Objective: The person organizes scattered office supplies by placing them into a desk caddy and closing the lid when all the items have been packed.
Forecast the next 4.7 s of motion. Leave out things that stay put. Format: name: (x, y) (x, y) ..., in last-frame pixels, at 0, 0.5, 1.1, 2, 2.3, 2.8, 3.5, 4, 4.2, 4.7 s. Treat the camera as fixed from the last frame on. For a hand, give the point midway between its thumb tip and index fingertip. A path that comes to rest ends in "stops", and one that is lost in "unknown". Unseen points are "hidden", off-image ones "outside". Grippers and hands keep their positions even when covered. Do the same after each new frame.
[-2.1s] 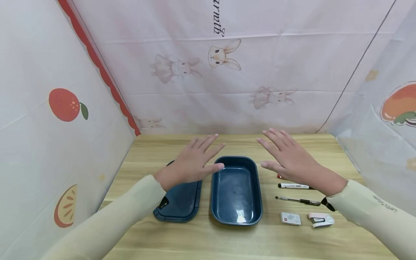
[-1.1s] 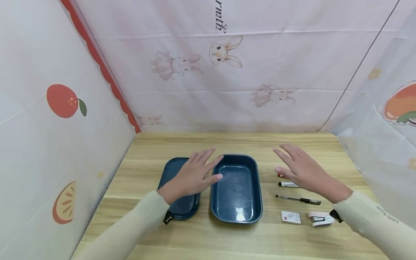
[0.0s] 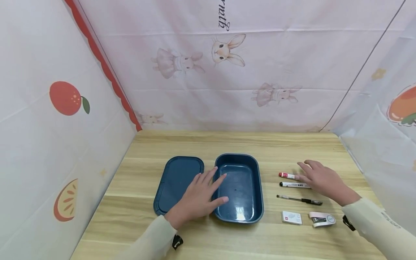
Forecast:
red-capped white marker: (296, 177) (296, 177) (296, 176) (292, 171) (281, 168) (264, 163) (245, 163) (239, 166) stops
left hand: (224, 186) (222, 197) (225, 206) stops
right hand: (293, 170) (300, 175) (300, 181) (297, 175) (287, 171) (269, 165) (249, 165) (242, 167) stops

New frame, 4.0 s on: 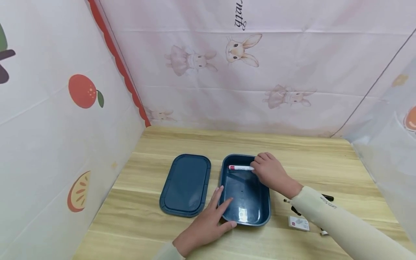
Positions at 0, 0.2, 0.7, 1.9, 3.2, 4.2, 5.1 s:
right hand: (250, 169) (249, 168) (248, 168) (242, 173) (255, 170) (279, 177) (307, 187)

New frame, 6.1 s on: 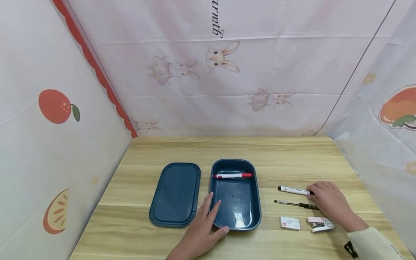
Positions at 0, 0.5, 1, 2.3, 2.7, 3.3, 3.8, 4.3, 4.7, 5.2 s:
black-capped white marker: (296, 191) (296, 190) (294, 186) (268, 171) (258, 172) (243, 174) (237, 177) (235, 180) stops
right hand: (304, 194) (304, 194) (302, 190) (275, 176) (266, 175) (252, 175) (243, 177) (242, 179) stops

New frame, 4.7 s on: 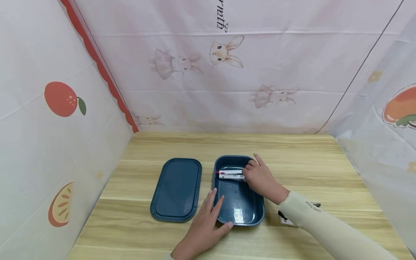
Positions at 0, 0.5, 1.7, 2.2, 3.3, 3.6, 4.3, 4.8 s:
black-capped white marker: (236, 177) (236, 177) (235, 188) stops
right hand: (242, 177) (240, 177) (241, 176) (247, 174) (277, 182) (283, 186) (297, 200) (302, 207)

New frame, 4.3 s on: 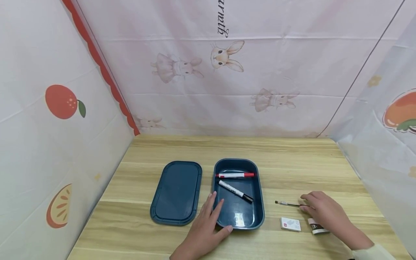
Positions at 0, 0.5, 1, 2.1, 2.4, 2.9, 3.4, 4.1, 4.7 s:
black gel pen: (298, 206) (298, 207) (298, 206) (292, 190) (288, 184) (270, 176) (250, 176) (238, 179) (237, 182)
right hand: (297, 204) (302, 211) (303, 211) (297, 195) (292, 189) (274, 181) (256, 179) (240, 181) (240, 183)

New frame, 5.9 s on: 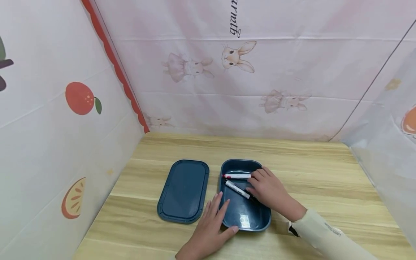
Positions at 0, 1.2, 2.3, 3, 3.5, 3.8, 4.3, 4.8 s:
small white staple box: (297, 229) (297, 229) (297, 229) (297, 229) (298, 229) (299, 228) (298, 223) (298, 216)
right hand: (244, 185) (269, 195) (298, 204) (300, 218) (295, 229) (295, 229) (296, 224) (297, 217)

